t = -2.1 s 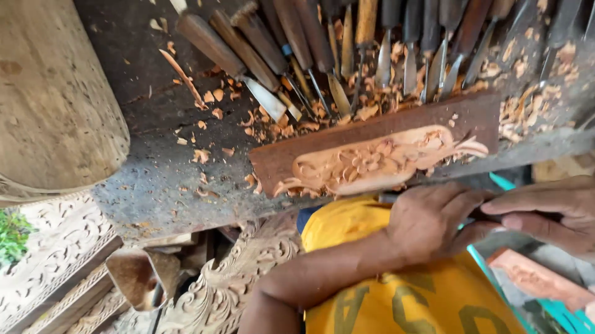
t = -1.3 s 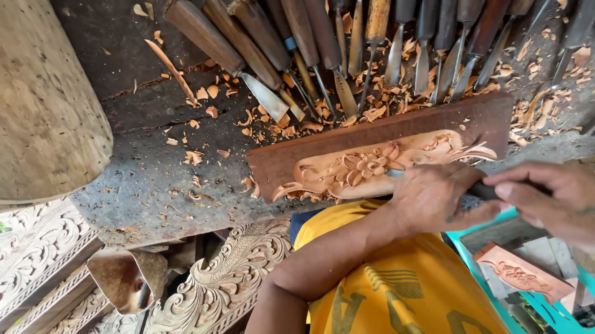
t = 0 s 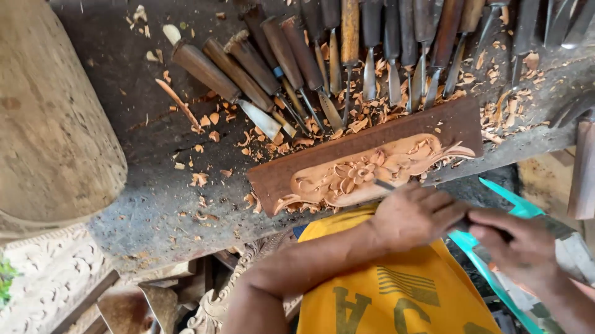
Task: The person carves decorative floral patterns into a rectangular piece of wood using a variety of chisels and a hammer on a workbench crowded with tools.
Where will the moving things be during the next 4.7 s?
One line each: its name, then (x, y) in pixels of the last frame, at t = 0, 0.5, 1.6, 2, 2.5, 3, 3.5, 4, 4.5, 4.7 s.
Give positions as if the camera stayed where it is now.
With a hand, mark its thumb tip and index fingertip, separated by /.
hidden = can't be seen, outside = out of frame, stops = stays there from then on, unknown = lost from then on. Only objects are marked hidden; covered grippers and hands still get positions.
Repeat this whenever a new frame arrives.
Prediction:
dark-handled chisel: (456, 221) (429, 230) (421, 236) (434, 217) (341, 161) (353, 168) (341, 181) (330, 193) (333, 189) (335, 194)
claw hammer: (584, 158) (584, 158) (584, 158) (584, 158) (584, 158) (584, 158) (584, 158) (542, 151) (501, 145) (485, 143)
left hand: (457, 230)/(463, 207) (435, 253)/(442, 227) (422, 253)/(430, 229) (446, 237)/(440, 211) (374, 175)/(371, 161) (388, 162)/(385, 151) (339, 184)/(324, 160) (368, 186)/(364, 179) (368, 178)/(360, 174) (367, 175)/(359, 173)
right hand: (473, 228)/(474, 214) (442, 254)/(447, 241) (426, 257)/(432, 239) (445, 230)/(444, 216) (404, 193)/(398, 172) (400, 154)/(392, 136) outside/(351, 312) unknown

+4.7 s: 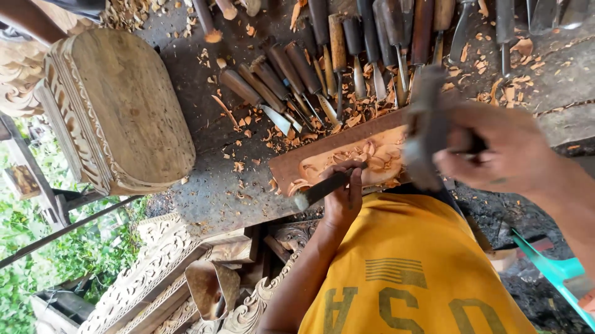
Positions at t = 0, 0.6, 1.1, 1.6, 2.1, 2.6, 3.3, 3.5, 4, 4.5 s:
carved floral wood panel: (372, 150) (372, 150) (372, 150) (372, 150) (372, 150) (372, 150) (372, 150) (372, 150) (372, 150) (365, 169)
dark-handled chisel: (327, 186) (370, 192) (415, 198) (403, 224) (408, 224) (410, 205) (416, 209) (418, 216) (402, 229) (276, 219)
claw hammer: (442, 135) (377, 155) (487, 162) outside stops
left hand: (357, 171)/(349, 168) (374, 166)/(367, 152) (426, 215)/(439, 194) (408, 249)/(420, 226) (413, 248)/(425, 226) (430, 233)/(435, 210) (432, 233)/(439, 207) (426, 242)/(439, 214) (411, 242)/(420, 215) (323, 212)/(324, 205)
right hand: (444, 163)/(438, 117) (428, 172)/(370, 159) (529, 139)/(540, 106) (437, 266)/(448, 245) (434, 260)/(441, 246) (444, 234)/(450, 220) (459, 247)/(465, 234) (462, 252)/(462, 238) (454, 267)/(448, 244) (400, 211)/(385, 195)

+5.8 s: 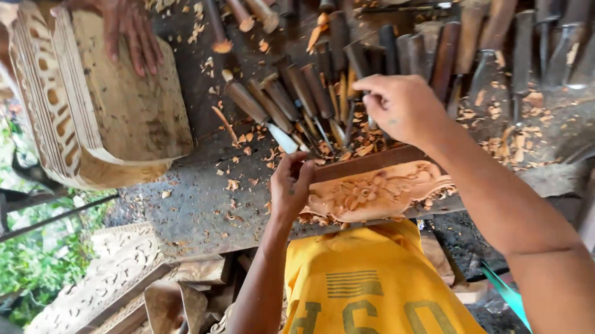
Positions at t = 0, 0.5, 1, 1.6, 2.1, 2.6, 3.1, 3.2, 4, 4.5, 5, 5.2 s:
carved floral wood panel: (377, 186) (355, 185) (353, 187) (353, 183) (352, 186) (349, 184) (347, 182) (347, 183) (349, 185) (347, 179) stops
dark-handled chisel: (361, 72) (325, 81) stops
brown-handled narrow chisel: (309, 102) (327, 95) (410, 120) (429, 170) (449, 182) (407, 166) (423, 167) (423, 154) (385, 144) (396, 150) (371, 144) (382, 134)
left hand: (309, 163)/(306, 155) (320, 186)/(322, 181) (303, 195)/(303, 192) stops
right hand: (368, 100)/(356, 85) (319, 104)/(330, 57) (415, 116)/(425, 82) (428, 160)/(471, 156) (458, 179)/(469, 158) (393, 169)/(417, 152) (434, 151)/(449, 137) (433, 147)/(446, 135) (381, 135)/(386, 128) (377, 157)/(392, 139) (357, 147)/(366, 122) (372, 133)/(378, 109)

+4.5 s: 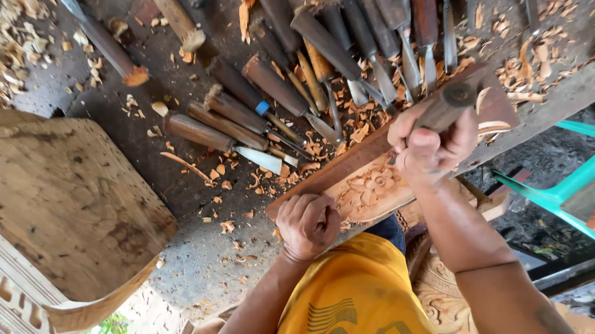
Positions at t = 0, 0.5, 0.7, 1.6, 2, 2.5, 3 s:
carved floral wood panel: (377, 169) (375, 171) (377, 169) (368, 179) (373, 180) (376, 178) (379, 179)
brown-handled narrow chisel: (435, 119) (395, 119) (405, 103) (440, 125) (442, 115) (452, 146) (451, 129)
right hand: (426, 141)/(431, 108) (387, 133)/(387, 97) (400, 108)/(397, 74) (451, 133)/(451, 103) (456, 94)/(460, 84) (438, 161)/(466, 135) (473, 116)/(470, 100)

